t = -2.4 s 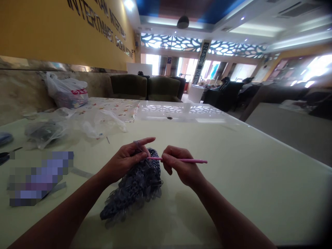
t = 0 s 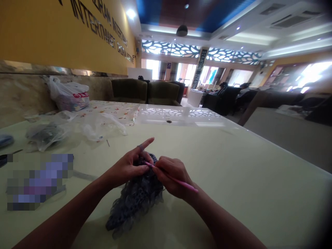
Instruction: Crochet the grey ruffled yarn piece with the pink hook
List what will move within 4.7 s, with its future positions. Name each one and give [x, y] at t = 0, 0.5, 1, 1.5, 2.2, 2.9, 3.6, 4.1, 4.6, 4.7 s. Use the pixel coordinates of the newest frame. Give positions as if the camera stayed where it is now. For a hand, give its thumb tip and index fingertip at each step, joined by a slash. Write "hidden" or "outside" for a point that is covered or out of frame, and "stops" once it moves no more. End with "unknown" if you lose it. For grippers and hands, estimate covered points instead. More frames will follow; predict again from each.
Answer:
grey ruffled crochet piece: [136, 196] [144, 203] [131, 190] [149, 203] [143, 203] [150, 194] [150, 203] [136, 202] [133, 199] [133, 197]
pink crochet hook: [171, 177] [163, 182] [175, 176] [174, 168] [164, 167] [175, 170] stops
left hand: [150, 168]/[152, 138] [156, 164]/[155, 144] [141, 161]/[153, 145] [157, 161]/[160, 167] [149, 153]/[147, 165] [147, 156]/[154, 157] [148, 166]/[150, 138] [148, 161]/[153, 138] [146, 167]/[151, 159] [146, 166]/[146, 166]
right hand: [155, 169]/[160, 177] [158, 165]/[159, 173] [161, 165]/[164, 174] [157, 163]/[161, 168] [154, 168]/[154, 166] [161, 159]/[156, 160] [160, 161]/[154, 162] [160, 162]/[154, 166] [159, 166]/[155, 170] [158, 166]/[155, 170]

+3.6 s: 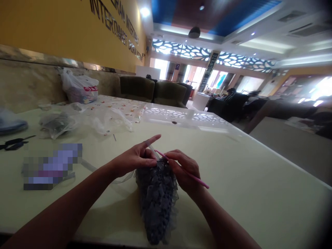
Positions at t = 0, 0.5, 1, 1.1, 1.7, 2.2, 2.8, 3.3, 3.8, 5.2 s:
grey ruffled crochet piece: [157, 197] [144, 195] [141, 192] [140, 190] [148, 189] [144, 197] [148, 201] [150, 201] [143, 189] [150, 201]
pink crochet hook: [182, 169] [182, 167] [182, 167] [181, 167] [166, 179] [177, 178] [177, 171] [176, 173] [178, 179] [179, 171]
left hand: [156, 162]/[159, 136] [157, 158]/[162, 136] [154, 163]/[159, 156] [154, 163]/[154, 162] [158, 160]/[158, 137] [155, 163]/[160, 139] [162, 163]/[166, 150] [164, 162]/[164, 143] [155, 158]/[164, 144] [162, 156]/[160, 139]
right hand: [169, 159]/[163, 159] [169, 159]/[163, 162] [167, 163]/[163, 167] [166, 163]/[162, 167] [162, 162]/[162, 171] [162, 167]/[164, 172] [165, 160]/[166, 166] [162, 163]/[166, 172] [166, 166]/[168, 174] [167, 161]/[165, 162]

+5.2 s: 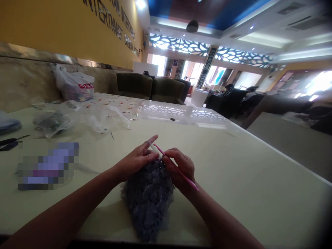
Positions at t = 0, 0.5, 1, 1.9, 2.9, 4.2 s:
grey ruffled crochet piece: [148, 198] [144, 194] [146, 185] [156, 194] [143, 195] [148, 171]
pink crochet hook: [176, 167] [180, 164] [169, 175] [175, 165] [175, 178] [149, 143]
left hand: [159, 153]/[158, 136] [153, 162]/[158, 136] [155, 156]/[153, 133] [159, 163]/[164, 145] [155, 158]/[163, 144] [144, 140]/[142, 147]
right hand: [165, 158]/[163, 159] [165, 161]/[161, 164] [160, 158]/[163, 166] [164, 156]/[165, 162] [161, 164]/[165, 172] [158, 159]/[163, 165]

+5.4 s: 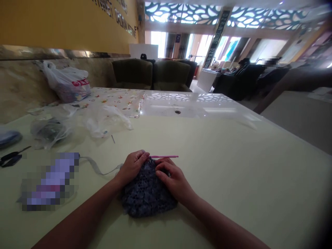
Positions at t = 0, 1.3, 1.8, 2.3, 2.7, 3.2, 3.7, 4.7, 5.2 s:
grey ruffled crochet piece: [148, 191] [166, 202] [194, 184] [193, 190] [193, 196] [191, 207] [169, 195] [165, 212] [154, 217]
pink crochet hook: [160, 157] [189, 172] [219, 157] [217, 162] [216, 167] [213, 175] [196, 167] [188, 175] [190, 177]
left hand: [149, 153]/[146, 162] [148, 159]/[155, 148] [146, 158]/[145, 161] [107, 129]/[108, 131] [76, 104]/[78, 105] [165, 161]/[171, 139] [140, 142]/[145, 131] [169, 167]/[163, 139] [161, 180]/[168, 147]
right hand: [156, 173]/[155, 173] [173, 165]/[173, 172] [197, 151]/[199, 155] unknown

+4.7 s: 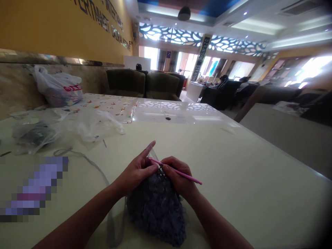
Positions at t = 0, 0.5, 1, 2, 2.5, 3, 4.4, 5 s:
grey ruffled crochet piece: [155, 205] [145, 211] [144, 209] [150, 199] [144, 202] [150, 204] [151, 213] [158, 208]
pink crochet hook: [175, 171] [176, 173] [180, 174] [164, 181] [178, 177] [177, 174] [172, 180] [178, 175]
left hand: [159, 164]/[154, 141] [151, 177]/[158, 148] [150, 174]/[157, 149] [157, 167]/[155, 150] [147, 163]/[152, 143] [158, 169]/[159, 149] [161, 177]/[167, 164] [154, 176]/[158, 150]
right hand: [163, 165]/[161, 168] [164, 173]/[162, 177] [165, 172]/[161, 177] [161, 165]/[161, 174] [163, 168]/[162, 175] [164, 166]/[164, 171] [160, 170]/[159, 171] [164, 168]/[161, 172]

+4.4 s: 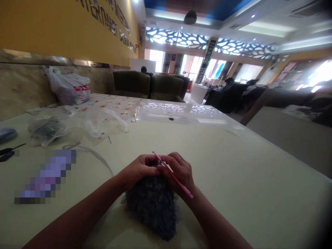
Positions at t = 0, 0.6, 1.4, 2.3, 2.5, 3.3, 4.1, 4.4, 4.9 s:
grey ruffled crochet piece: [153, 203] [159, 199] [154, 193] [153, 197] [154, 200] [153, 201] [148, 203] [154, 198] [155, 201]
pink crochet hook: [173, 174] [179, 169] [168, 177] [179, 169] [171, 172] [169, 182] [172, 177] [180, 170] [180, 168]
left hand: [162, 170]/[168, 159] [156, 170]/[160, 146] [158, 163]/[158, 144] [156, 158]/[162, 153] [157, 157]/[160, 147] [158, 166]/[163, 153] [159, 167]/[164, 157] [154, 158]/[158, 165] [154, 166]/[155, 141]
right hand: [162, 164]/[161, 165] [165, 162]/[163, 166] [163, 162]/[164, 172] [166, 161]/[167, 168] [159, 165]/[162, 171] [158, 170]/[161, 176] [160, 164]/[161, 171] [167, 159]/[165, 164] [167, 161]/[163, 167]

